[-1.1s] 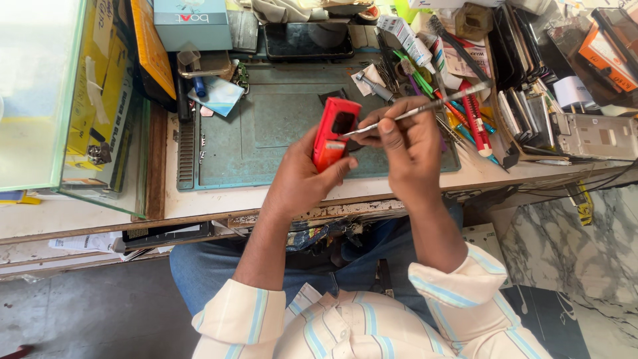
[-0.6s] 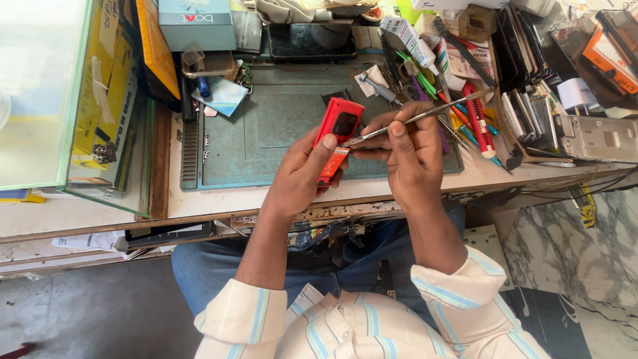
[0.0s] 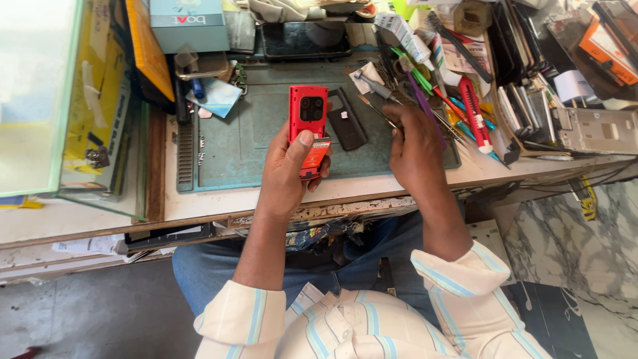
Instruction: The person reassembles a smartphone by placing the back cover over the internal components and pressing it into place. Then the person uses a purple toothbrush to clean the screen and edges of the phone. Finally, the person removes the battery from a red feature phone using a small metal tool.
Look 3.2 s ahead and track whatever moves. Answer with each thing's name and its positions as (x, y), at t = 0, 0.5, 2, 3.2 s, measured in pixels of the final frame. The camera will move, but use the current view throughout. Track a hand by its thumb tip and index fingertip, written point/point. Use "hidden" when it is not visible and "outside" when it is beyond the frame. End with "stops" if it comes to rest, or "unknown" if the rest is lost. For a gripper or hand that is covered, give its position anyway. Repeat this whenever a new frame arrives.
red feature phone: (309, 132) (317, 131) (277, 115) (276, 125)
orange phone battery: (315, 157) (340, 160) (387, 140) (382, 131)
left hand: (306, 132)/(322, 114) (329, 144)/(326, 118) (286, 129)/(227, 99) (276, 146)/(259, 112)
right hand: (396, 129)/(389, 106) (325, 170)/(332, 150) (398, 138)/(397, 127) (377, 141)/(375, 120)

